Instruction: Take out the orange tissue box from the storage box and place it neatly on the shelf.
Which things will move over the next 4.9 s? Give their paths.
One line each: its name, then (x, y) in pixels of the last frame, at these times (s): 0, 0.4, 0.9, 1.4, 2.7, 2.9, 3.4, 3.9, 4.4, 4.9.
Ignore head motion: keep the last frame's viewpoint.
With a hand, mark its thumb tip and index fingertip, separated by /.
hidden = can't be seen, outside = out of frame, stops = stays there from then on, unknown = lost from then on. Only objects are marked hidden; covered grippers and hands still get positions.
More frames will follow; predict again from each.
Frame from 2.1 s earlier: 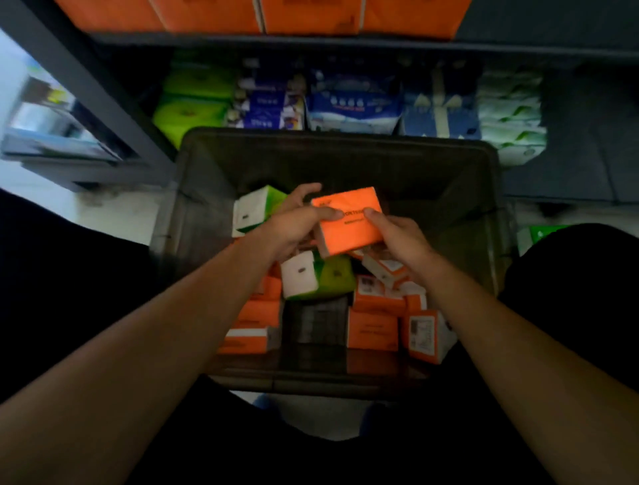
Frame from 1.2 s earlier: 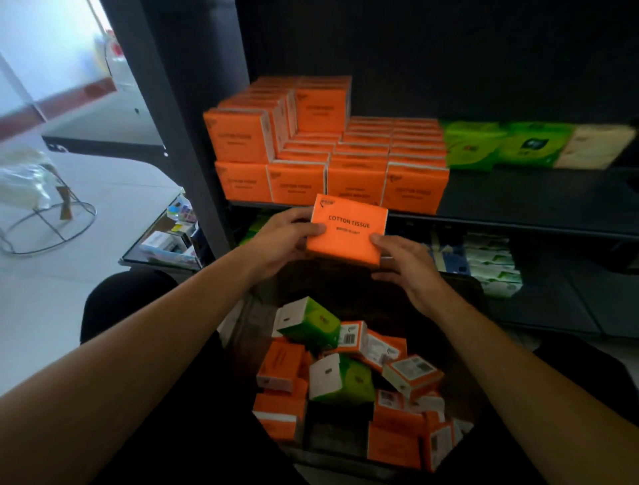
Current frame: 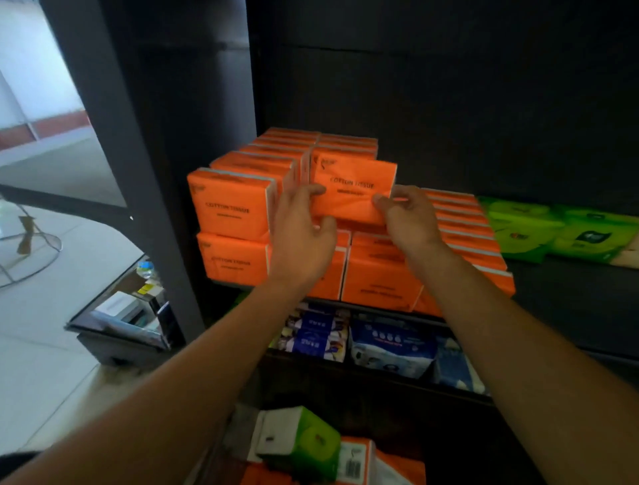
orange cotton tissue pack: (352, 188) (336, 182) stops
orange cotton tissue pack: (353, 461) (353, 461) (353, 461) (353, 461) (353, 461) (353, 461) (353, 461) (356, 463) (360, 431) (351, 437)
left hand: (326, 215)/(324, 186) (351, 210)/(346, 183) (350, 203)/(346, 179) (366, 186)/(373, 189) outside outside (339, 471)/(348, 469) (342, 483)/(354, 470) (382, 435)/(349, 435) (322, 428)/(322, 438)
right hand: (375, 191)/(383, 188) (359, 184)/(370, 177) (368, 187)/(352, 187) (404, 183)/(391, 187) outside outside (371, 480)/(372, 484) (349, 484)/outside (356, 472)/(373, 459) (402, 438)/(410, 428)

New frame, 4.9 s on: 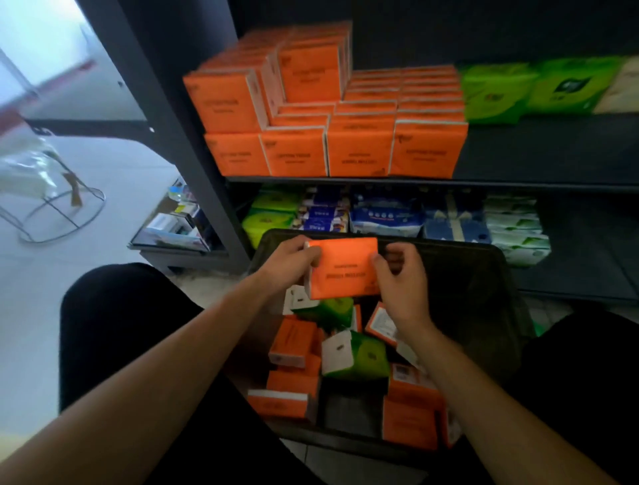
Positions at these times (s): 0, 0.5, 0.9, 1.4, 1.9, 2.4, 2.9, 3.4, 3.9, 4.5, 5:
orange cotton tissue pack: (343, 267) (331, 194) (320, 193) (305, 174) (313, 118) (319, 78) (306, 79) stops
left hand: (317, 254)/(317, 257) (296, 186)/(296, 172) (296, 164)/(295, 167) (285, 177)/(281, 175) (278, 120)/(292, 126) (293, 112)/(288, 76) (302, 107)/(309, 82) (317, 106)/(314, 70) (323, 90)/(329, 75) (349, 128)/(365, 131) (352, 295)/(363, 298)
right hand: (374, 252)/(381, 248) (356, 192)/(358, 181) (327, 184)/(337, 151) (329, 183)/(325, 186) (324, 113)/(328, 107) (335, 76)/(344, 68) (320, 83)/(323, 70) (333, 84)/(327, 72) (344, 77)/(330, 80) (389, 124)/(379, 135) (382, 303)/(380, 312)

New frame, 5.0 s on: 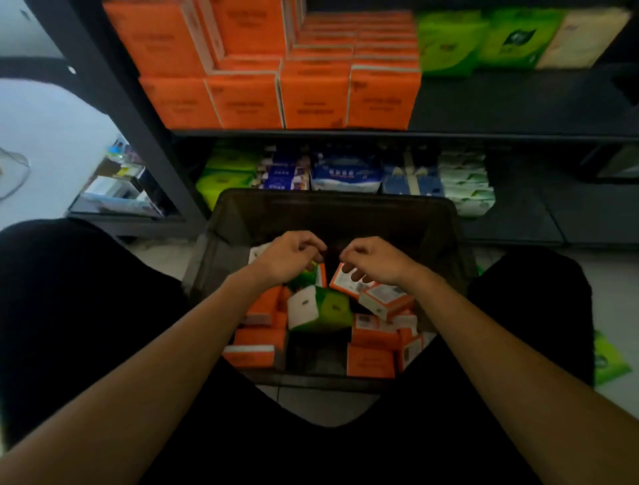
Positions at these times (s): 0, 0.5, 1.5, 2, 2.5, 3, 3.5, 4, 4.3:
orange cotton tissue pack: (386, 298) (386, 298) (380, 291) (349, 265) (294, 201) (273, 126) (248, 70) (243, 96) (240, 65)
left hand: (312, 249)/(323, 251) (320, 310)/(325, 315) (360, 295)/(357, 294) (340, 268)/(339, 269) (284, 191)/(278, 188) (237, 140)/(249, 129) (240, 107)/(220, 77) (237, 106)/(239, 95) (242, 83)/(237, 78)
right hand: (342, 254)/(340, 263) (347, 312)/(345, 318) (382, 292)/(394, 300) (360, 269)/(366, 273) (326, 198)/(318, 195) (285, 128)/(288, 127) (284, 87)/(297, 89) (257, 80)/(275, 60) (260, 78)/(275, 73)

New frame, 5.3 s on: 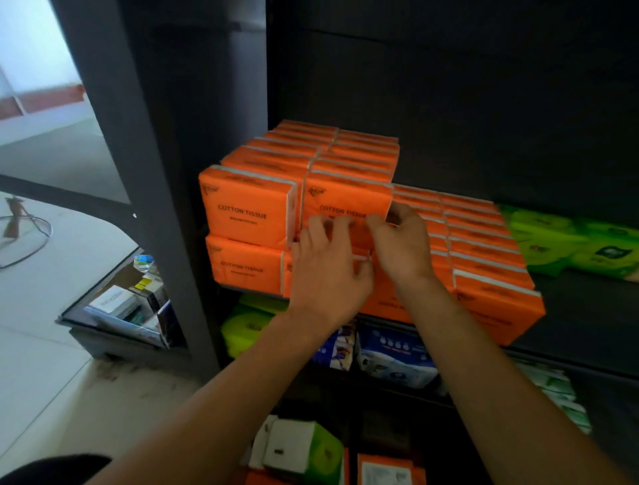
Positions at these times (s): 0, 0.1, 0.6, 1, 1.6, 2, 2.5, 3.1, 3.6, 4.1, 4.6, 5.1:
orange cotton tissue pack: (385, 472) (385, 472) (385, 472) (385, 472) (385, 472) (385, 472) (385, 472) (384, 484) outside (390, 470) (390, 409) (367, 314)
left hand: (365, 263)/(352, 221) (364, 258)/(351, 218) (362, 260)/(356, 210) (357, 243)/(362, 218) (396, 325)/(418, 328) (401, 438)/(420, 442) (374, 477)/(386, 484) (367, 479)/(361, 455) outside/(375, 484) (388, 458)/(380, 465) (363, 439)/(369, 424) (330, 320)/(333, 303)
right hand: (369, 215)/(370, 201) (371, 214)/(366, 202) (374, 227)/(360, 209) (393, 236)/(378, 219) (457, 332)/(441, 339) (451, 451)/(445, 463) outside (401, 481)/(408, 473) (410, 469)/(402, 479) outside/(423, 458) (436, 429)/(428, 410) (409, 325)/(408, 313)

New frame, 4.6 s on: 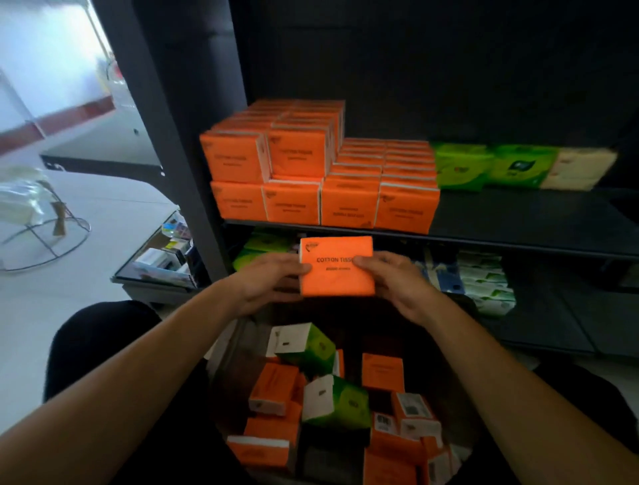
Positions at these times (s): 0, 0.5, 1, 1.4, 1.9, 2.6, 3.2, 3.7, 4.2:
orange cotton tissue pack: (336, 266) (313, 208) (298, 156) (295, 159) (295, 159) stops
left hand: (311, 267)/(318, 265) (284, 202)/(287, 196) (292, 181)/(292, 154) (299, 173)/(297, 155) (302, 178)/(306, 163) (321, 241)/(334, 243) (340, 347)/(348, 350) (354, 361)/(362, 365) (361, 372)/(363, 373)
right hand: (354, 259)/(354, 256) (332, 201)/(334, 198) (314, 152)/(319, 141) (315, 153)/(320, 154) (325, 165)/(326, 162) (350, 231)/(348, 238) (366, 358)/(366, 361) (377, 374)/(376, 375) (388, 376)/(403, 365)

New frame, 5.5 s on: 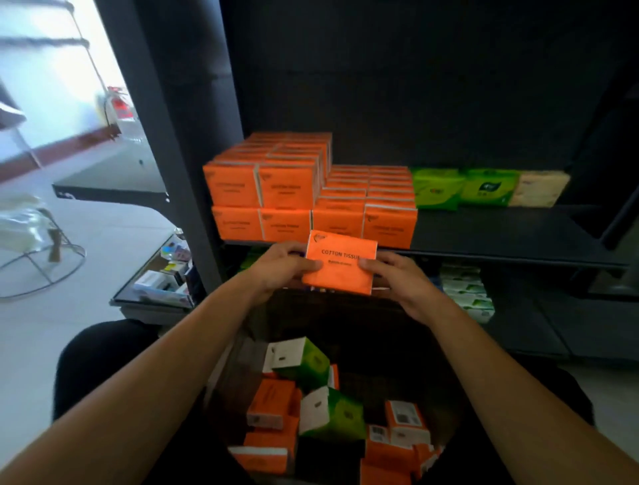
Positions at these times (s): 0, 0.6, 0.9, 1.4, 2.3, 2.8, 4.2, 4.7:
orange cotton tissue pack: (340, 262) (360, 191) (366, 163) (369, 151) (353, 147) (353, 147) hidden hidden
left hand: (320, 266)/(319, 254) (341, 195)/(333, 178) (343, 166)/(339, 140) (370, 173)/(366, 149) (368, 169)/(360, 154) (371, 170)/(377, 170) (311, 359)/(318, 363) unknown
right hand: (358, 261)/(358, 258) (372, 194)/(375, 186) (375, 171)/(380, 166) (376, 159)/(387, 152) (375, 159)/(369, 157) (384, 175)/(375, 170) (355, 359)/(350, 364) (342, 376)/(341, 384)

